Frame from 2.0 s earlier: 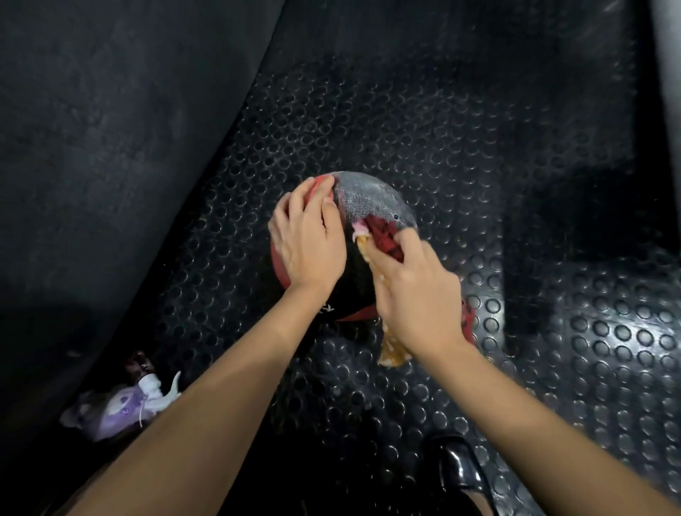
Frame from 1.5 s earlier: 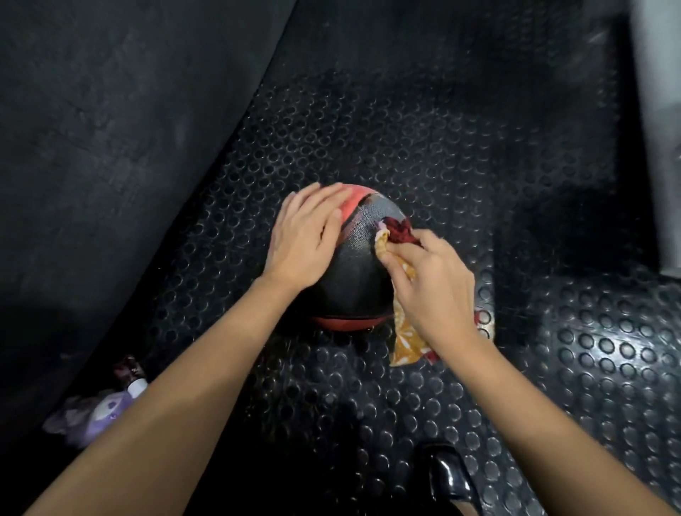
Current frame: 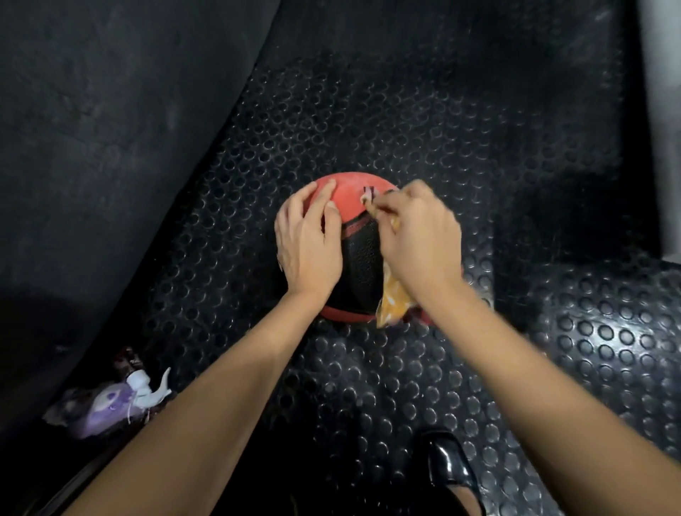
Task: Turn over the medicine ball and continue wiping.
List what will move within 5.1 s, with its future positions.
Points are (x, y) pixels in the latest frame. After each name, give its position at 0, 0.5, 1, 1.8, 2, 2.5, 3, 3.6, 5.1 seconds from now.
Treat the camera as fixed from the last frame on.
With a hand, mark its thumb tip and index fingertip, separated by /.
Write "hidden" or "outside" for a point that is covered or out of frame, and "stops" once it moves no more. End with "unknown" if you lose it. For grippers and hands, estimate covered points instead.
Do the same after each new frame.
red and black medicine ball: (351, 247) (347, 249) (348, 249) (348, 250) (350, 252) (348, 254) (342, 257) (332, 254) (324, 253)
yellow and red patterned cloth: (396, 268) (394, 288) (403, 266) (394, 276) (404, 271) (394, 271) (404, 270) (390, 323) (370, 296)
left hand: (329, 204)/(331, 180) (321, 209)/(323, 183) (319, 213)/(320, 188) (342, 201)/(336, 180) (345, 207)/(340, 185) (340, 207)/(337, 184) (329, 217)/(327, 192) (299, 213)/(297, 188) (322, 208)/(322, 183)
right hand: (382, 205)/(377, 193) (358, 237)/(351, 225) (384, 200)/(375, 187) (380, 213)/(374, 203) (378, 203)/(375, 195) (371, 200)/(366, 196) (378, 204)/(372, 197) (358, 263)/(352, 252) (353, 235)/(349, 225)

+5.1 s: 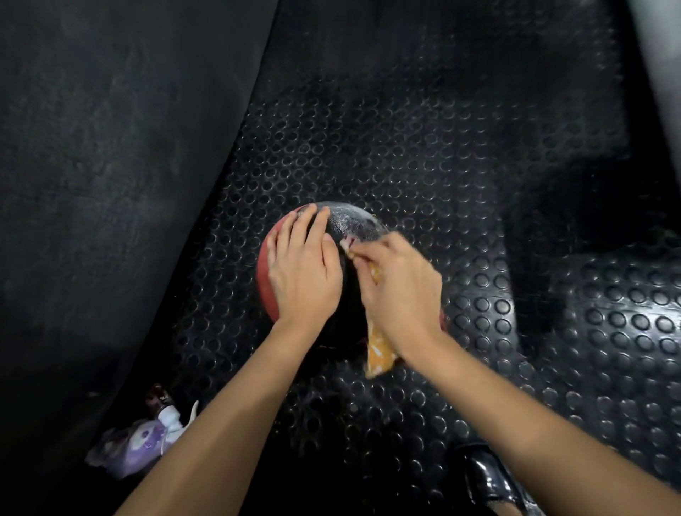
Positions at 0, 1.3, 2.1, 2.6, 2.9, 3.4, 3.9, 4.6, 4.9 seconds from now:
yellow and red patterned cloth: (379, 315) (388, 321) (397, 319) (382, 310) (389, 299) (383, 354) (390, 302) (392, 291) (394, 303)
left hand: (322, 234)/(320, 208) (319, 243)/(321, 216) (304, 244)/(299, 212) (314, 242)/(310, 216) (313, 239)/(310, 215) (309, 236)/(308, 211) (315, 245)/(311, 219) stops
right hand: (355, 256)/(350, 246) (373, 259)/(368, 246) (369, 260)/(366, 246) (355, 247)/(353, 239) (364, 236)/(360, 228) (345, 296)/(341, 286) (358, 240)/(350, 232) (354, 225)/(344, 218) (351, 233)/(339, 226)

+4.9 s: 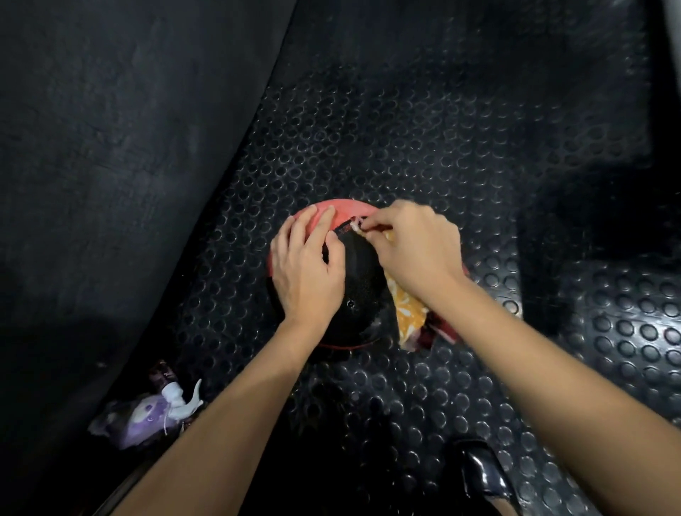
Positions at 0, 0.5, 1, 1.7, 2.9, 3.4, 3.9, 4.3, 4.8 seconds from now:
red and black medicine ball: (340, 275) (344, 275) (340, 274) (345, 252) (343, 250) (342, 248) (335, 248) (333, 248) (330, 247)
yellow and red patterned cloth: (408, 296) (414, 276) (410, 311) (418, 261) (407, 270) (396, 304) (395, 284) (385, 302) (388, 305)
left hand: (330, 231)/(329, 206) (335, 232)/(333, 207) (327, 230)/(327, 205) (362, 227)/(371, 200) (355, 231)/(355, 201) (348, 224)/(348, 195) (337, 219)/(336, 192) (334, 217)/(333, 190) (328, 216)/(326, 188)
right hand: (368, 223)/(357, 215) (393, 212)/(382, 206) (382, 239)/(374, 231) (399, 198)/(394, 190) (397, 202)/(389, 194) (378, 236)/(370, 228) (395, 228)/(389, 220) (380, 243)/(377, 235) (384, 246)/(379, 239)

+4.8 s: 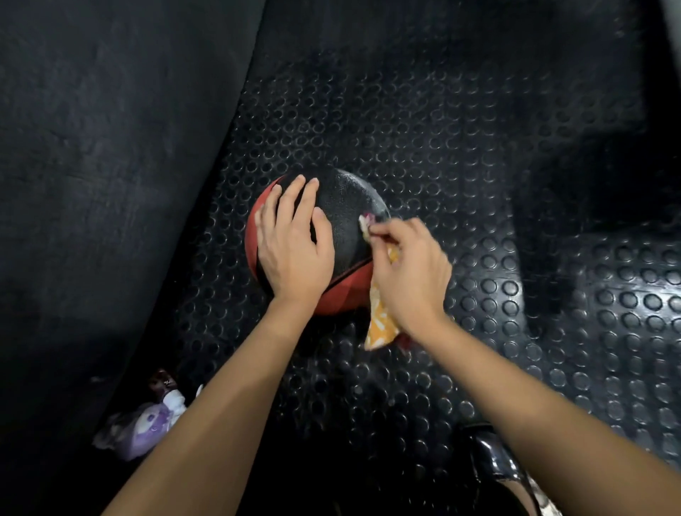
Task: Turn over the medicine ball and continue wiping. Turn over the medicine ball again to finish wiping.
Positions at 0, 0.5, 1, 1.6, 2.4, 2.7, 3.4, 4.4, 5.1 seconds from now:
yellow and red patterned cloth: (382, 296) (380, 302) (389, 295) (393, 303) (377, 309) (383, 292) (382, 273) (385, 267) (409, 268)
left hand: (313, 209)/(309, 180) (317, 209)/(312, 181) (315, 210)/(311, 181) (316, 208)/(314, 180) (324, 199)/(315, 176) (332, 205)/(325, 181) (333, 215)/(331, 186) (331, 232)/(333, 198) (296, 186)/(251, 188)
right hand: (373, 235)/(368, 228) (377, 239)/(371, 229) (388, 230)/(383, 220) (388, 236)/(383, 227) (379, 250)/(378, 242) (384, 230)/(380, 220) (369, 203)/(362, 193) (363, 198)/(356, 188) (420, 222)/(390, 230)

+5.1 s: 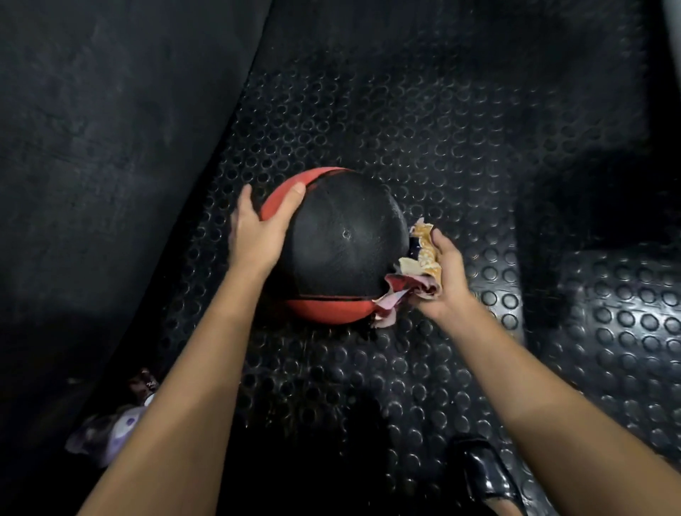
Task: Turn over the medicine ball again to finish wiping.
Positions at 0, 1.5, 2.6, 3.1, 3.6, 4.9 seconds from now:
red and black medicine ball: (333, 245) (342, 277) (358, 277) stops
yellow and red patterned cloth: (412, 277) (390, 280) (409, 308) (405, 296) (412, 332) (423, 309)
left hand: (302, 185)/(252, 184) (289, 229)/(290, 207) (330, 227)/(328, 202) (334, 232)/(331, 208) (328, 229)/(328, 203) (324, 236)/(325, 206)
right hand: (426, 230)/(394, 236) (348, 209)/(349, 201) (372, 228)/(357, 224) (370, 217)/(358, 209) (377, 269)/(365, 257) (391, 247)/(381, 237)

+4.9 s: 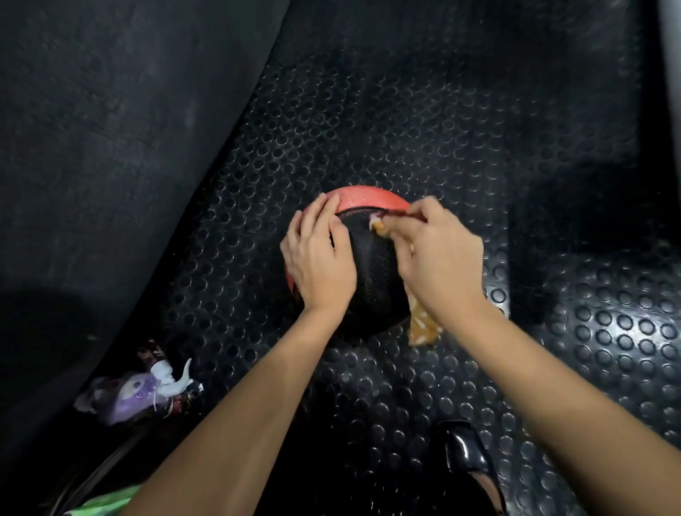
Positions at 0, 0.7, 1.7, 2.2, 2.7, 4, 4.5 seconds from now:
red and black medicine ball: (360, 261) (361, 248) (352, 254) (354, 255) (359, 256) (346, 258) (343, 256)
yellow and red patterned cloth: (417, 289) (426, 265) (398, 270) (412, 252) (413, 267) (401, 248) (396, 258)
left hand: (332, 218)/(334, 192) (385, 316)/(368, 196) (381, 312)/(357, 193) (375, 322)/(356, 195) (384, 320)/(360, 196) (377, 311)/(324, 194) (373, 303)/(318, 189)
right hand: (392, 232)/(384, 223) (441, 221)/(430, 233) (372, 251)/(388, 211) (400, 215)/(383, 195) (403, 276)/(384, 246) (397, 233)/(368, 206) (390, 250)/(362, 223)

